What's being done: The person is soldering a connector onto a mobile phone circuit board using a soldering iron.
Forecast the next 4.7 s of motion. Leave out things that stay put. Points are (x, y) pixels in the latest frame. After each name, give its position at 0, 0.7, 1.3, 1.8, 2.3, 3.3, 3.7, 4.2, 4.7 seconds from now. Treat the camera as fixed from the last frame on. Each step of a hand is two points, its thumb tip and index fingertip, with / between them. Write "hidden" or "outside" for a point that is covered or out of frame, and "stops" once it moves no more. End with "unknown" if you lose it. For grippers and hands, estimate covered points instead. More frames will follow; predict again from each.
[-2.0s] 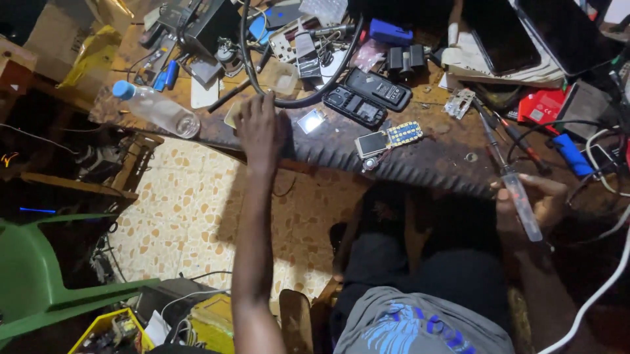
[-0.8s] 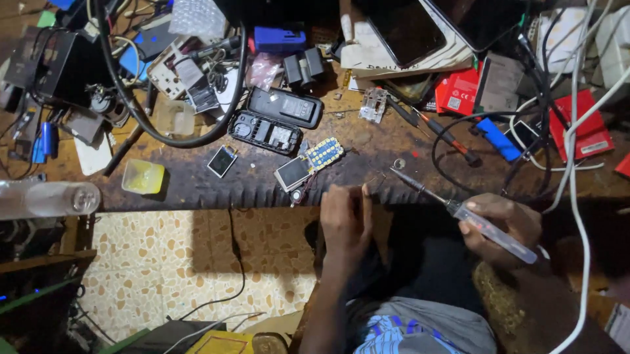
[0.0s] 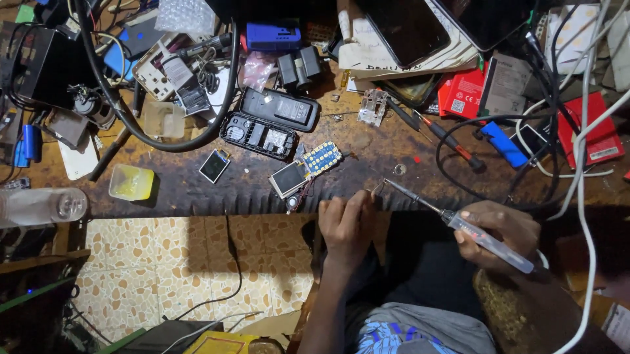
left hand: (368, 194)/(366, 197) (369, 192)/(367, 197) (368, 192)/(368, 198) (368, 191)/(370, 198) (370, 190)/(368, 193) (372, 188)/(367, 189) (374, 187)/(368, 188) (367, 201)/(357, 193) (201, 196)/(202, 191)

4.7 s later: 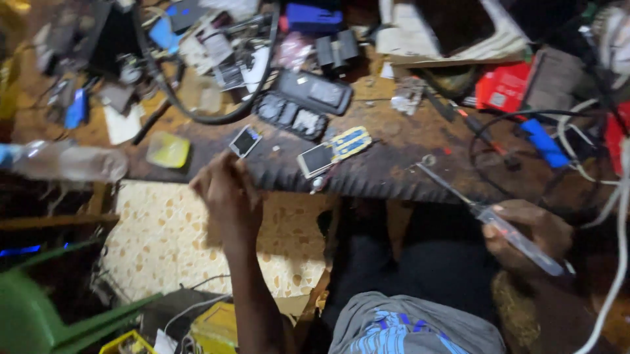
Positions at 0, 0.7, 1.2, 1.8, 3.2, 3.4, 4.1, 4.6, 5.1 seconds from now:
left hand: (236, 166)/(238, 161) (222, 142)/(210, 123) (408, 184)/(396, 177) (398, 176)/(395, 176) (401, 175)/(395, 176) (399, 176)/(396, 176) (390, 176)/(395, 174) (393, 175)/(395, 176) (397, 173)/(396, 175)

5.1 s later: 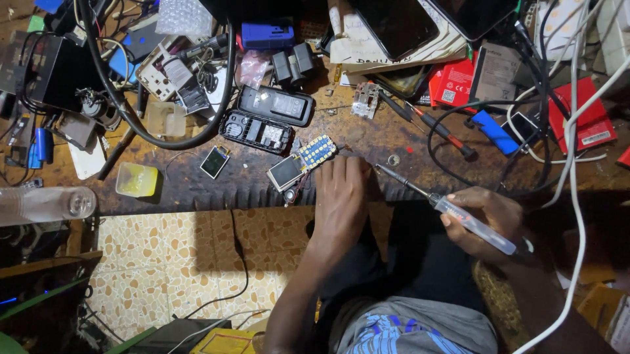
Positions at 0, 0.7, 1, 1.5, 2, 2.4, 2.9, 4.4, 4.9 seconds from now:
left hand: (360, 174)/(360, 176) (358, 178)/(361, 178) (366, 174)/(362, 177) (349, 183)/(362, 178) (364, 173)/(364, 175) (363, 173)/(365, 175) (366, 172)/(364, 175) (356, 182)/(361, 178) (362, 175)/(360, 180)

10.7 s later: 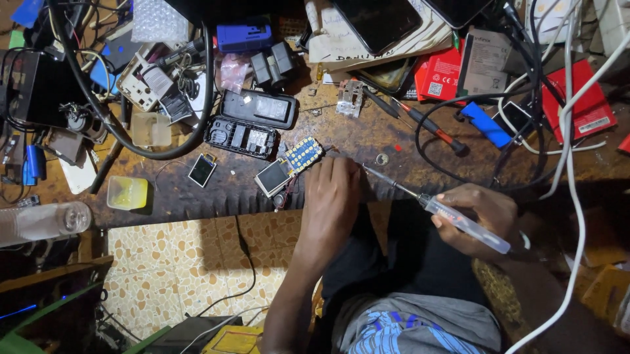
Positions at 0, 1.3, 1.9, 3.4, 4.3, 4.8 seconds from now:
soldering iron with clear handle: (430, 204) (437, 203) (425, 243) (355, 244) (366, 196) (386, 177)
small connector wire: (360, 168) (361, 169) (395, 280) (321, 284) (271, 210) (260, 163)
left hand: (355, 173)/(353, 178) (356, 177)/(351, 182) (386, 293)/(390, 291) (310, 282)/(313, 285) (272, 215)/(268, 212) (258, 169)/(259, 165)
right hand: (433, 217)/(442, 200) (440, 217)/(448, 200) (414, 288)/(432, 277) (345, 278)/(356, 275) (365, 220)/(380, 182) (395, 172)/(396, 179)

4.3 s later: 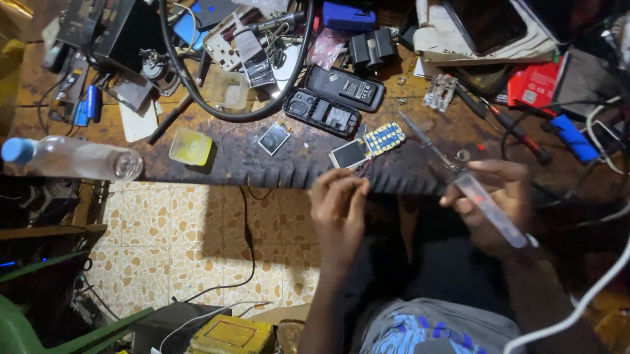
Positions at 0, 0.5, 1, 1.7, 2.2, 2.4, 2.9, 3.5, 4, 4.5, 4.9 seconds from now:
soldering iron with clear handle: (464, 180) (476, 168) (464, 195) (467, 208) (478, 227) (478, 227) (472, 223) (467, 217) (469, 221) stops
small connector wire: (365, 179) (353, 135) (357, 140) (358, 133) stops
left hand: (364, 184)/(361, 180) (350, 140)/(351, 136) (356, 144)/(353, 140) (356, 136)/(355, 134) stops
right hand: (461, 202)/(480, 169) (494, 162)/(482, 173) (466, 202)/(460, 204) (502, 230)/(478, 206) (489, 216)/(477, 231) (483, 220)/(488, 237) (476, 212)/(485, 232) (485, 198)/(488, 235) (475, 211)/(489, 235) (481, 215)/(489, 228) (475, 214)/(490, 237)

